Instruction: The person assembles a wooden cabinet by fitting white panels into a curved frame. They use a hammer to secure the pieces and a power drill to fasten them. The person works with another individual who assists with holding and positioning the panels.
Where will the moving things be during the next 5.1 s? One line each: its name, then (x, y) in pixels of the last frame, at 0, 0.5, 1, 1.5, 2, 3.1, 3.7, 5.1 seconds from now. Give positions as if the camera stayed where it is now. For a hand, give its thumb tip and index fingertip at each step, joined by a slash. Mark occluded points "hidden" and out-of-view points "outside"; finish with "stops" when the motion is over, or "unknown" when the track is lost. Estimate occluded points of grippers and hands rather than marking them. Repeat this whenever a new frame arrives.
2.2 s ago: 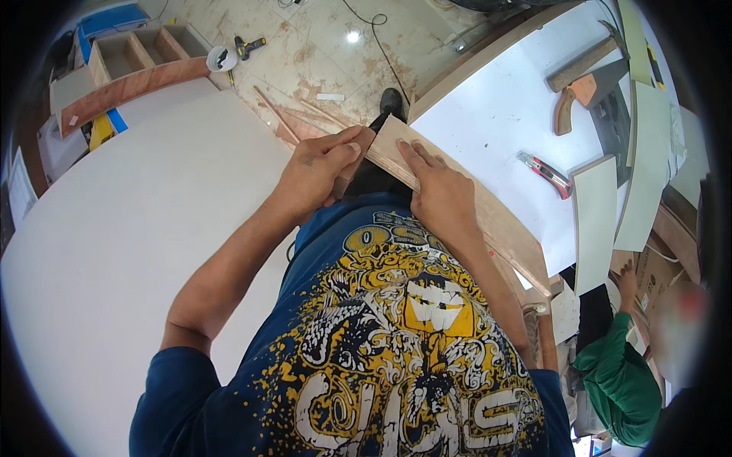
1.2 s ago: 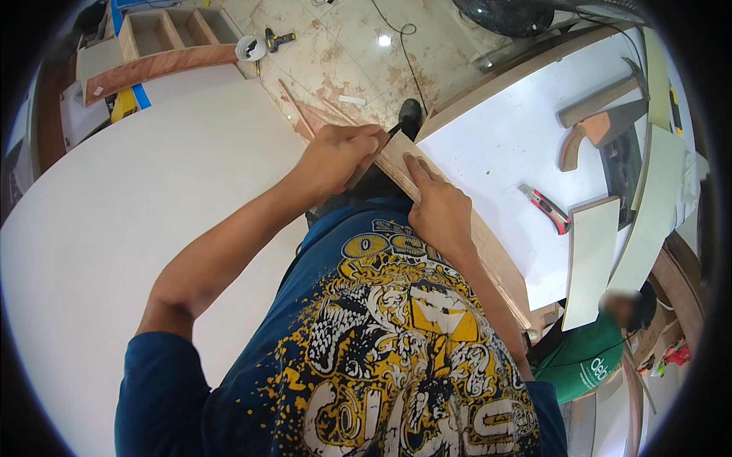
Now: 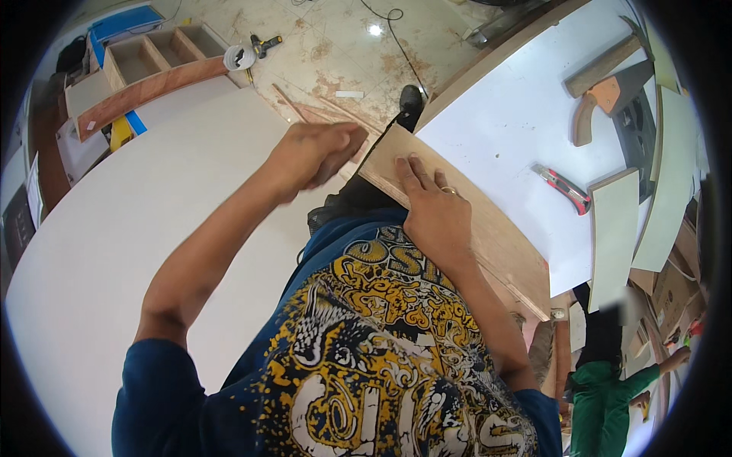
white laminated plywood panel: (476, 217) (482, 220) (472, 187) (487, 179) (491, 204) (491, 213) (480, 214) (485, 209)
small wooden block plane: (348, 149) (354, 123) (351, 120) (352, 107) (356, 163) (378, 153) (378, 157) (380, 137)
left hand: (348, 136)/(359, 135) (362, 110)/(363, 125) (328, 111)/(363, 101) (333, 97)/(364, 90) (359, 162)/(361, 142) (381, 143)/(388, 134) (381, 144)/(390, 137) (381, 121)/(393, 120)
right hand: (425, 206)/(405, 160) (420, 205)/(408, 162) (457, 141)/(448, 119) (432, 188)/(429, 138) (461, 212)/(441, 161) (450, 205)/(444, 166) (435, 212)/(430, 173) (444, 213)/(438, 172)

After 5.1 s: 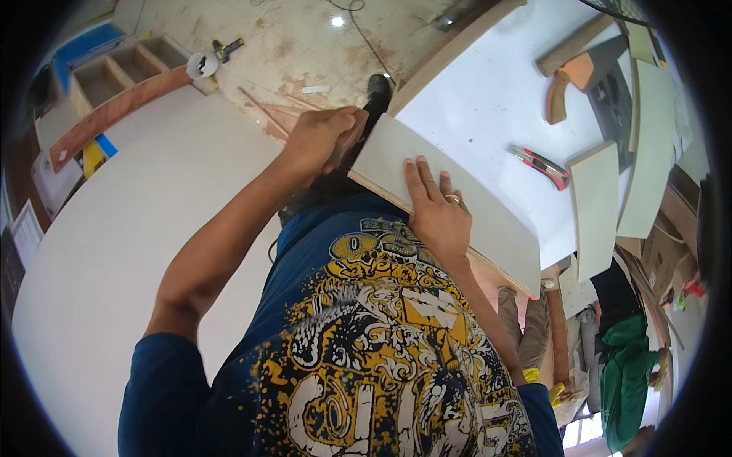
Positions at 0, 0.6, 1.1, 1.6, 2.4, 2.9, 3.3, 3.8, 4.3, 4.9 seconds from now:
small wooden block plane: (351, 135) (363, 129) (345, 163) (292, 151) (321, 159) (345, 165) (351, 152) (345, 171) (369, 123) (348, 159)
left hand: (351, 118)/(363, 116) (367, 113)/(373, 121) (349, 152)/(356, 151) (294, 132)/(302, 127) (365, 139)/(373, 136) (346, 166)/(345, 149) (354, 145)/(360, 137) (342, 170)/(348, 146) (369, 116)/(373, 104) (347, 158)/(348, 144)

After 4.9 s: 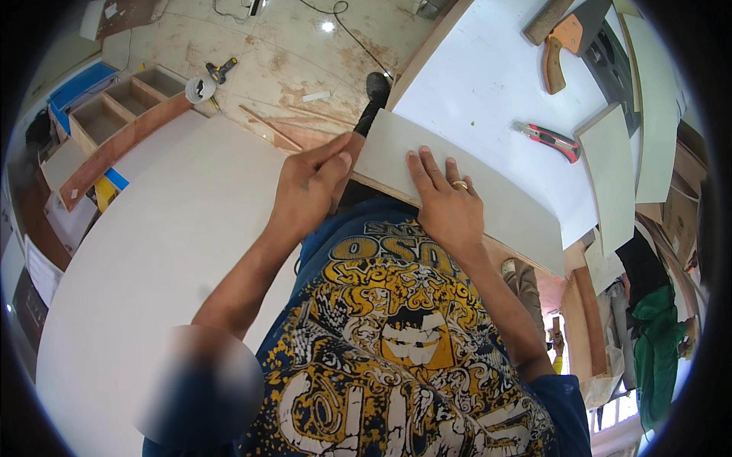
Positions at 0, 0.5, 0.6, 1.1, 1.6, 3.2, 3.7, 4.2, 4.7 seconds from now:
white laminated plywood panel: (471, 183) (474, 184) (474, 186) (471, 191) (460, 192) (497, 171) (497, 177) (500, 184) (547, 204)
small wooden block plane: (349, 160) (339, 131) (350, 135) (376, 102) (340, 132) (356, 146) (348, 160) hidden hidden
left hand: (347, 158)/(348, 144) (341, 116)/(347, 109) (352, 122)/(355, 114) (374, 92)/(377, 89) (324, 118)/(350, 124) (360, 140)/(366, 136) (341, 152)/(354, 142) (343, 122)/(341, 129) (391, 112)/(381, 80)
right hand: (432, 196)/(417, 156) (433, 192)/(420, 153) (432, 194)/(421, 156) (426, 198)/(418, 160) (424, 194)/(437, 148) (444, 170)/(432, 143) (444, 173)/(432, 146) (441, 172)/(430, 144) (580, 166)/(554, 103)

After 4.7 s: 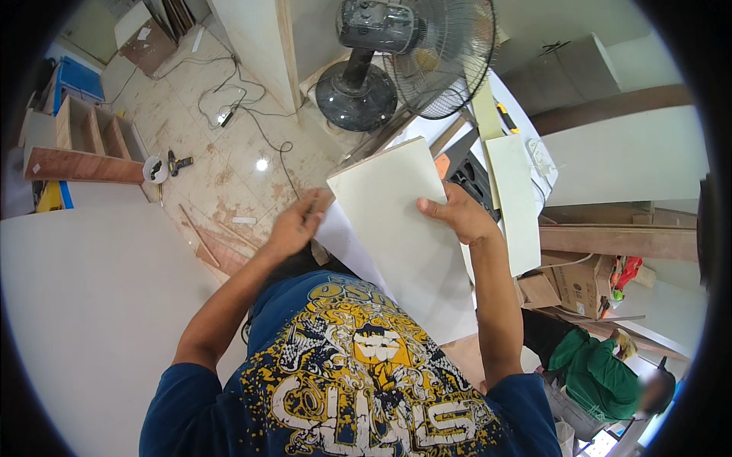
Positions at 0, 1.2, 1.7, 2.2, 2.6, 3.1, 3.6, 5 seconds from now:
white laminated plywood panel: (409, 240) (324, 256) (160, 79) (124, 49) (124, 30) (109, 46) (102, 85) (108, 122)
left hand: (320, 215)/(317, 195) (277, 195)/(276, 167) (170, 205)/(170, 195) (161, 242)/(169, 238) (119, 190)/(123, 191) (108, 133)/(116, 136) (99, 128)/(107, 131) (112, 148)/(114, 155)
right hand: (418, 207)/(410, 193) (312, 217)/(315, 204) (148, 41)/(183, 23) (121, 21)/(140, 8) outside (115, 11)/(119, 15) (104, 53)/(105, 59) (106, 102)/(109, 105)

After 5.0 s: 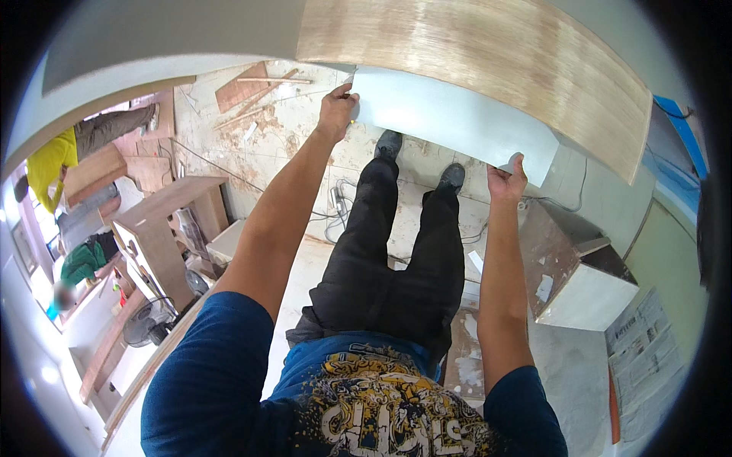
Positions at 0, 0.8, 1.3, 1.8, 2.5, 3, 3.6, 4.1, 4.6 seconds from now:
white laminated plywood panel: (455, 120) (460, 105) (481, 82) (475, 82) (426, 73) (508, 88) (486, 96) (472, 98) (446, 84)
left hand: (358, 95)/(354, 85) (394, 79)/(407, 77) (406, 62)/(425, 74) (430, 59)/(446, 68) (431, 85)/(433, 93) (501, 75)/(502, 41) (486, 117)/(491, 75) (465, 109)/(476, 83) (353, 86)/(352, 70)
right hand: (521, 154)/(516, 147) (513, 109)/(508, 103) (511, 85)/(493, 106) (513, 87)/(507, 96) (506, 102)/(508, 101) (529, 108)/(527, 113) (518, 109)/(519, 113) (517, 116)/(514, 121) (402, 95)/(414, 53)

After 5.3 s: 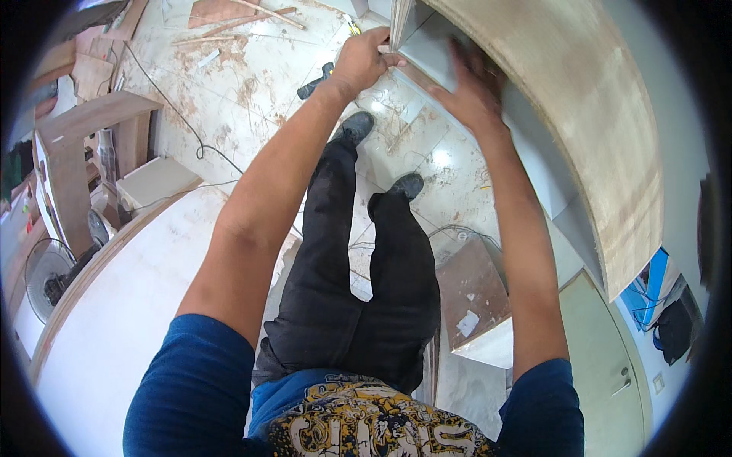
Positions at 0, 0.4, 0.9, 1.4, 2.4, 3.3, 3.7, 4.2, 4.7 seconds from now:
white laminated plywood panel: (492, 109) (493, 111) (494, 123) (513, 134) (502, 129) (442, 144) (448, 134) (449, 125) (458, 128)
left hand: (405, 57)/(401, 39) (402, 55)/(397, 39) (441, 67)/(426, 79) (470, 77)/(466, 78) (477, 93)/(477, 83) (390, 132)/(398, 116) (392, 121)/(400, 115) (405, 117)/(415, 113) (405, 100)/(409, 98)
right hand: (437, 89)/(458, 47) (474, 122)/(498, 85) (537, 221)/(545, 219) (567, 210)/(552, 195) (548, 216)/(546, 211) (468, 206)/(473, 202) (477, 193)/(479, 186) (498, 196)/(494, 184) (496, 190)/(494, 180)

